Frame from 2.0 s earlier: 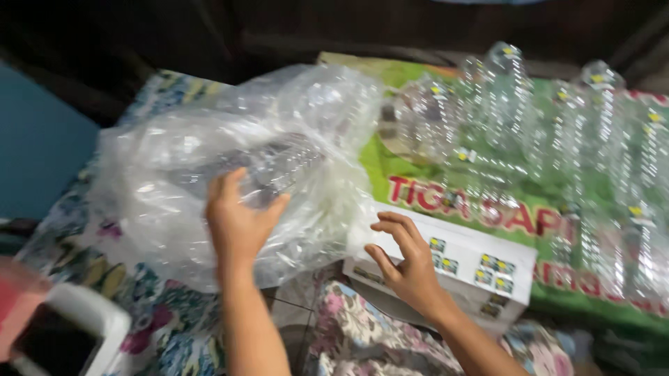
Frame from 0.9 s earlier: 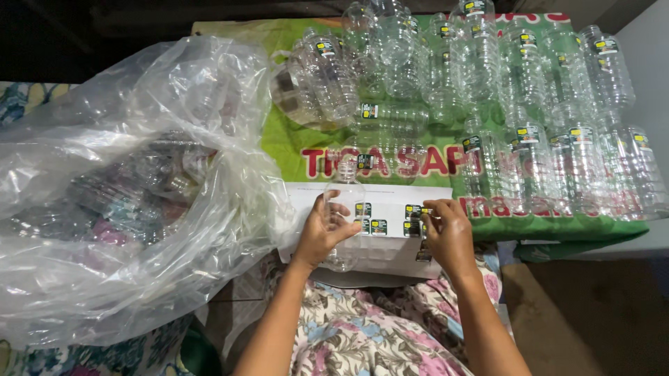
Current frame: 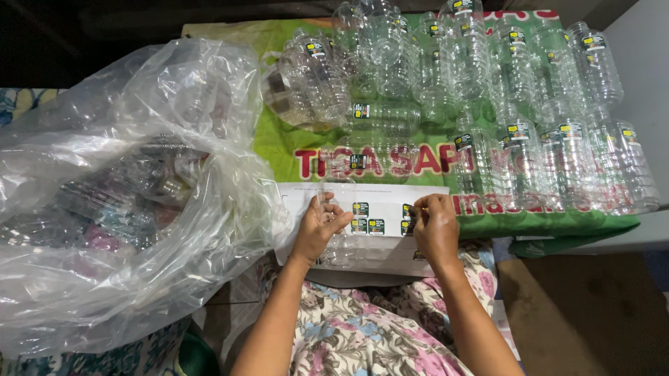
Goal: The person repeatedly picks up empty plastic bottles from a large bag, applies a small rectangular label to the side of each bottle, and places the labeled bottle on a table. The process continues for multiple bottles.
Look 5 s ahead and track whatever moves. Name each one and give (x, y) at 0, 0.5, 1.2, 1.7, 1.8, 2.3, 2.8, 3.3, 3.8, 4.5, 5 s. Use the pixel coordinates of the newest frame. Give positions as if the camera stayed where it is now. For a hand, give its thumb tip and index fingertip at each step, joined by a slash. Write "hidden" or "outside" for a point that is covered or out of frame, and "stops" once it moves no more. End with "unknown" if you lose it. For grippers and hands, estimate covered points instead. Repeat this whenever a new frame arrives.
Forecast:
clear plastic bottle: (336, 223) (346, 223) (367, 252) stops
small black and yellow label: (410, 211) (410, 212) (404, 233) (390, 238) (388, 237) (381, 240) (380, 239) stops
left hand: (347, 216)/(335, 194) (351, 217)/(340, 195) (357, 246)/(352, 200) (364, 239)/(350, 199) (363, 237)/(350, 200) (358, 231)/(352, 199) stops
right hand: (417, 209)/(419, 207) (418, 209)/(419, 204) (414, 233)/(412, 219) (401, 236)/(400, 224) (399, 237)/(400, 224) (393, 240)/(397, 226) (393, 240)/(396, 225) (391, 240)/(395, 225) (391, 239)/(395, 225) (396, 235)/(398, 221) (396, 233)/(399, 220)

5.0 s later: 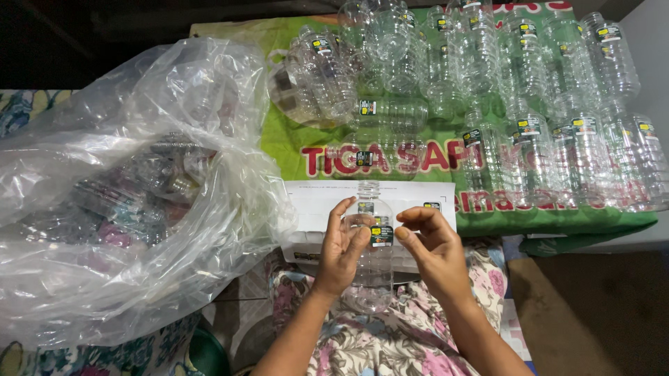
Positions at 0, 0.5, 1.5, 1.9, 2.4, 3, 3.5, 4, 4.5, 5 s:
clear plastic bottle: (369, 251) (372, 251) (370, 209) (395, 149) (397, 125) (402, 115) stops
small black and yellow label: (382, 236) (383, 239) (371, 185) (372, 140) (373, 126) (378, 118) stops
clear plastic bottle: hidden hidden hidden hidden hidden hidden hidden (105, 212) (109, 215) (168, 226)
left hand: (364, 231)/(354, 199) (367, 234)/(358, 201) (324, 201)/(323, 176) (355, 222)/(340, 195) (356, 223)/(341, 195) (351, 222)/(341, 195) (269, 219)/(268, 214) (113, 225)/(47, 219) (105, 234)/(46, 225) (173, 246)/(66, 226)
right hand: (401, 231)/(404, 218) (399, 230)/(402, 220) (378, 242)/(384, 200) (409, 167)/(405, 123) (420, 139)/(399, 98) (404, 150)/(407, 125) (298, 215)/(290, 204) (190, 252)/(175, 238) (203, 251)/(196, 242) (241, 225)/(225, 204)

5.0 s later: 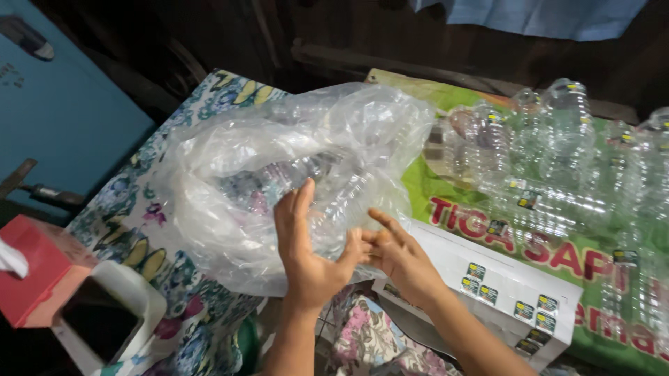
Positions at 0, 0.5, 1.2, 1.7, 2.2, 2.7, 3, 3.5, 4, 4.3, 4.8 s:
clear plastic bottle: (337, 214) (424, 234) (448, 271) (443, 244) (446, 247) stops
small black and yellow label: (476, 272) (476, 272) (476, 272) (476, 272) (476, 272) (476, 270) (478, 271) (477, 271) (477, 273) (476, 274) (513, 270)
left hand: (348, 231)/(310, 186) (422, 285)/(407, 226) (447, 293)/(445, 252) (449, 261)/(441, 235) (450, 263)/(442, 237) (451, 264)/(443, 238) (451, 264)/(442, 238) (453, 265)/(441, 238) (454, 264)/(441, 238) (454, 264)/(443, 238) (451, 271)/(445, 239)
right hand: (381, 238)/(368, 216) (430, 258)/(435, 229) (481, 279)/(476, 265) (489, 280)/(499, 265) (484, 280)/(490, 263) (480, 276)/(487, 262) (483, 274)/(493, 261) (491, 278)/(488, 260) (492, 283)/(483, 262) (491, 288)/(480, 266) (525, 272)/(525, 259)

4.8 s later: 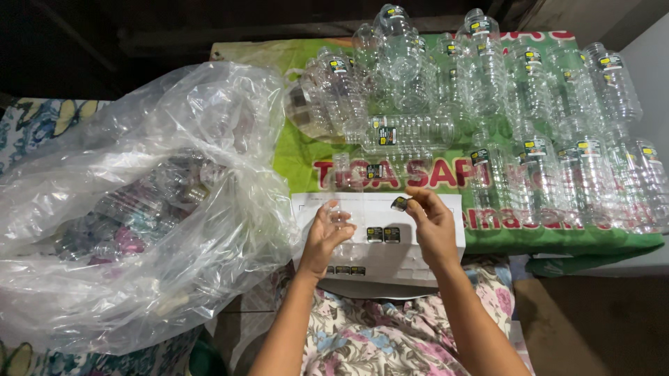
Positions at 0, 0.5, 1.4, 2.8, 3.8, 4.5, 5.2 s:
clear plastic bottle: (343, 207) (370, 241) (371, 260) (355, 260) (348, 262) (364, 271) (360, 265)
small black and yellow label: (400, 204) (389, 182) (361, 198) (375, 195) (385, 222) (385, 224) (376, 218)
left hand: (348, 229)/(338, 200) (369, 267)/(358, 222) (353, 259)/(388, 242) (348, 242)/(355, 219) (323, 247)/(357, 219) (352, 258)/(374, 230) (343, 254)/(366, 226)
right hand: (409, 202)/(407, 190) (373, 238)/(401, 180) (398, 226)/(388, 189) (374, 241)/(390, 190) (393, 226)/(397, 202) (392, 231)/(387, 207) (387, 224)/(384, 220)

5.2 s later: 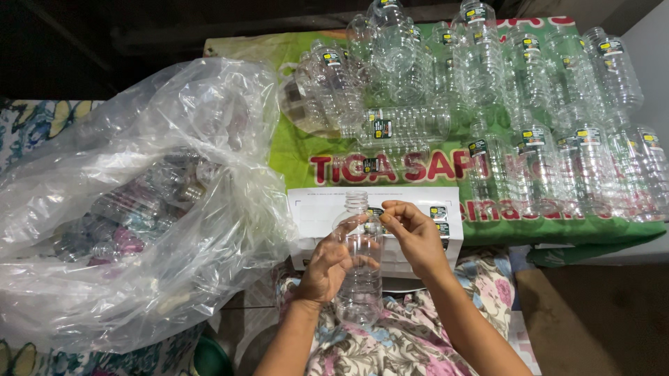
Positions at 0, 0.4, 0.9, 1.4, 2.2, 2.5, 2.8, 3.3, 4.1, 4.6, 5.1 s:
clear plastic bottle: (359, 261) (362, 261) (362, 255) (362, 254) (360, 255) (360, 255) (360, 255) (360, 255) (358, 255) (359, 256) (353, 244)
small black and yellow label: (375, 213) (381, 214) (381, 234) (368, 247) (366, 246) (366, 247) (366, 246) (366, 246) (365, 246) (366, 246) (352, 230)
left hand: (342, 250)/(364, 221) (350, 252)/(368, 220) (351, 238)/(351, 209) (345, 234)/(344, 207) (346, 235)/(344, 207) (349, 238)/(345, 207) (351, 238)/(345, 206) (351, 237)/(344, 207) (349, 239)/(342, 207) (351, 240)/(344, 207) (332, 227)/(331, 202)
right hand: (386, 218)/(384, 215) (393, 214)/(392, 215) (397, 234)/(391, 230) (382, 247)/(380, 249) (380, 248)/(378, 249) (379, 247)/(378, 250) (379, 247)/(377, 248) (379, 246)/(377, 248) (387, 239)/(384, 232) (382, 237)/(383, 235) (374, 253)/(377, 231)

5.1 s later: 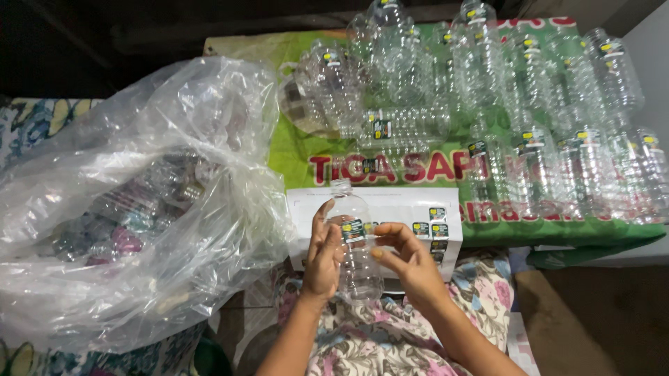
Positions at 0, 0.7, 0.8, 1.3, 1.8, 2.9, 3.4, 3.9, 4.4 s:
clear plastic bottle: (353, 244) (445, 161) (455, 162) (485, 165) (474, 180) (300, 165) (286, 157) stops
small black and yellow label: (352, 231) (449, 136) (463, 134) (493, 136) (468, 153) (289, 140) (276, 132) stops
left hand: (332, 227)/(331, 202) (370, 232)/(350, 200) (370, 236)/(353, 204) (369, 244)/(355, 210) (359, 245)/(348, 212) (354, 241)/(335, 201) (347, 249)/(331, 218) (192, 199)/(173, 197) (161, 235)/(113, 232)
right hand: (374, 254)/(377, 232) (444, 203)/(448, 173) (456, 200)/(457, 173) (490, 199)/(494, 177) (478, 200)/(504, 178) (306, 177)/(317, 160) (302, 185)/(311, 163) (266, 219)/(261, 200) (192, 235)/(177, 214)

